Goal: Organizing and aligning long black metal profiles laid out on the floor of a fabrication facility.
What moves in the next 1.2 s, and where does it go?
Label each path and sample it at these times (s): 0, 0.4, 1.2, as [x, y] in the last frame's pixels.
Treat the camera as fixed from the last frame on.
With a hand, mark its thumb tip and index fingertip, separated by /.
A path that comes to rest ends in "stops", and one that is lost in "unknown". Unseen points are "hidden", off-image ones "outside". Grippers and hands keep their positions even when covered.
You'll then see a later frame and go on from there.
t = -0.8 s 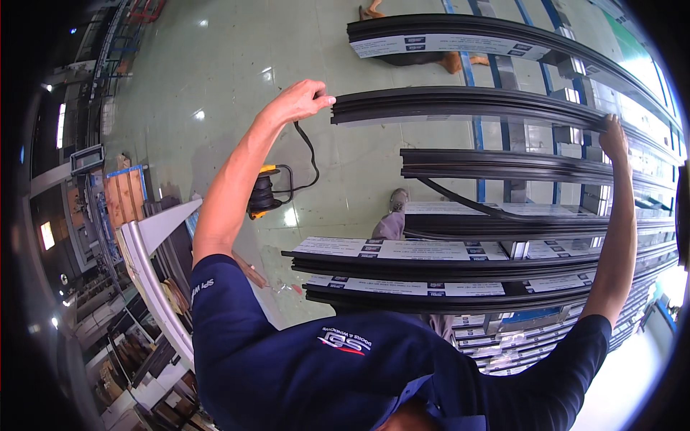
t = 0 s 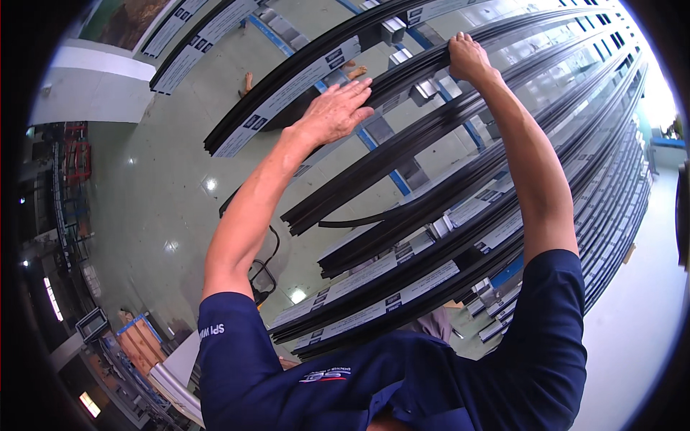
left hand: [369, 113]/[366, 90] [444, 81]/[431, 52] [391, 108]/[369, 73]

